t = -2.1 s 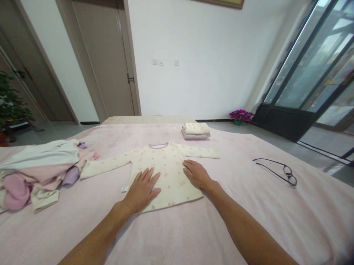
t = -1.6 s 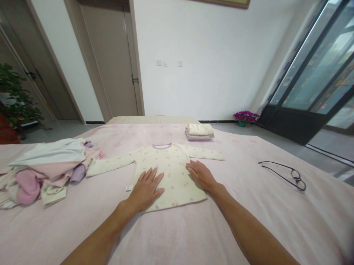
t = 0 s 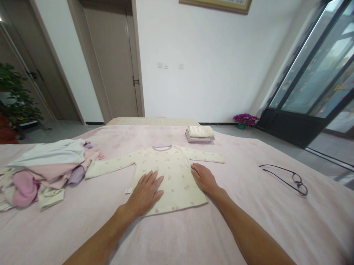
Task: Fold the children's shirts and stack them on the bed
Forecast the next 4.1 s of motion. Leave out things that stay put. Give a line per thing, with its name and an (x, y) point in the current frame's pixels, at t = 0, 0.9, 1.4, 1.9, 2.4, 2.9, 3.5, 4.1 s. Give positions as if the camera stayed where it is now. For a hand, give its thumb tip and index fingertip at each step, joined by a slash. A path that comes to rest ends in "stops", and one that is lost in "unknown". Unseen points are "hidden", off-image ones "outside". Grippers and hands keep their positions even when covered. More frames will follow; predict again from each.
cream patterned long-sleeve child's shirt with purple collar: (168, 178) (168, 178) (168, 178) (168, 178) (168, 178) (168, 178) (161, 176) (161, 175)
left hand: (162, 191)/(163, 178) (166, 201)/(174, 188) (165, 203)/(174, 189) (165, 204)/(173, 189) (166, 204)/(172, 189) (111, 165)/(110, 157) (93, 169)/(90, 161) (101, 161)/(98, 161)
right hand: (193, 171)/(190, 167) (191, 160)/(192, 163) (190, 159)/(190, 158) (182, 165)/(183, 157) (168, 160)/(170, 153) (169, 162)/(171, 154) stops

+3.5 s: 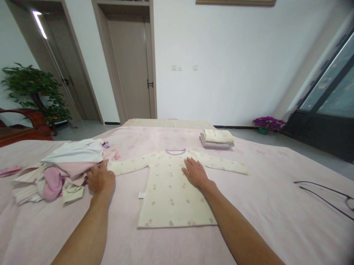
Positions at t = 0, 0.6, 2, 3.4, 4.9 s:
cream patterned long-sleeve child's shirt with purple collar: (175, 183) (176, 183) (177, 185) (187, 181) (185, 176)
left hand: (109, 170)/(107, 161) (117, 163)/(114, 162) (161, 174)/(161, 177) (174, 199)/(175, 199) (165, 159)/(166, 154)
right hand: (184, 169)/(185, 161) (184, 169)/(185, 161) (167, 175)/(167, 180) (189, 128)/(188, 130) (179, 193)/(174, 193)

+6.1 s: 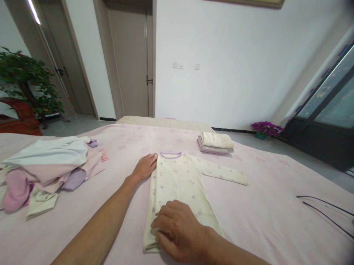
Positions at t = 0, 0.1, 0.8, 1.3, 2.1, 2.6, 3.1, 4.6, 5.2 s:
left hand: (157, 163)/(159, 159) (157, 163)/(159, 159) (159, 164)/(162, 158) (158, 162)/(159, 159) (156, 163)/(158, 158) (155, 160)/(158, 159) (166, 164)/(168, 161) (155, 168)/(160, 168) (164, 172)/(169, 168)
right hand: (160, 236)/(159, 235) (165, 229)/(160, 224) (166, 214)/(162, 213) (167, 221)/(160, 219) (166, 223)/(159, 221) (165, 226)/(158, 223) (163, 230)/(158, 225) (203, 155)/(201, 157) (202, 158)/(200, 158)

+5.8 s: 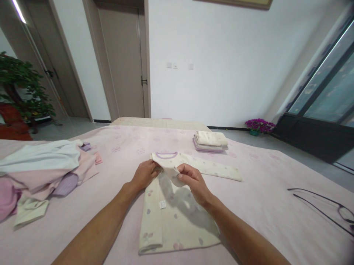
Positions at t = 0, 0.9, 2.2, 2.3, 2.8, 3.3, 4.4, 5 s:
left hand: (158, 171)/(161, 167) (152, 162)/(155, 163) (151, 162)/(152, 156) (151, 162)/(152, 157) (165, 171)/(167, 164) (168, 185)/(169, 172) (156, 178)/(156, 175) (140, 163)/(144, 159)
right hand: (178, 176)/(177, 178) (160, 217)/(159, 218) (155, 228)/(149, 218) (152, 238)/(145, 217) (153, 242)/(148, 232) (216, 164)/(215, 156) (194, 174)/(195, 166) (201, 203)/(196, 185)

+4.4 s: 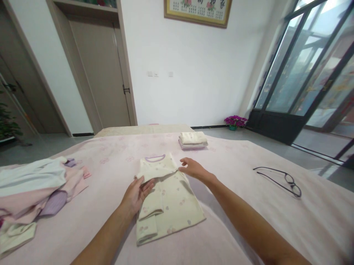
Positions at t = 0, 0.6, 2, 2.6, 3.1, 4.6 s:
cream patterned long-sleeve child's shirt with purple collar: (165, 191) (164, 192) (160, 185) (160, 187) (160, 188) (163, 191)
left hand: (146, 178)/(146, 176) (131, 168)/(133, 163) (174, 199)/(182, 193) (176, 210)/(182, 209) (181, 227)/(181, 213) (159, 186)/(161, 176)
right hand: (179, 169)/(180, 163) (187, 192)/(182, 179) (168, 159)/(168, 154) stops

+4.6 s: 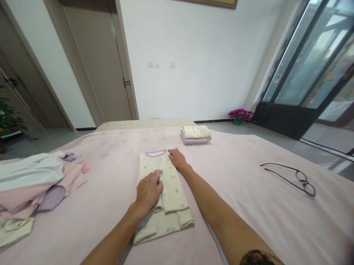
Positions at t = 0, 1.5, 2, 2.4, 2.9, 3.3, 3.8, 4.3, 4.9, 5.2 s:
cream patterned long-sleeve child's shirt with purple collar: (164, 187) (159, 184) (159, 184) (158, 190) (159, 188) (160, 193) (157, 183) stops
left hand: (159, 182)/(162, 172) (181, 235)/(189, 211) (172, 239)/(182, 228) (131, 219)/(144, 211) (135, 213)/(142, 208) (136, 219)/(138, 217) (137, 192)/(132, 201) (136, 184)/(133, 190) (131, 198)/(138, 187) (127, 211)/(138, 186)

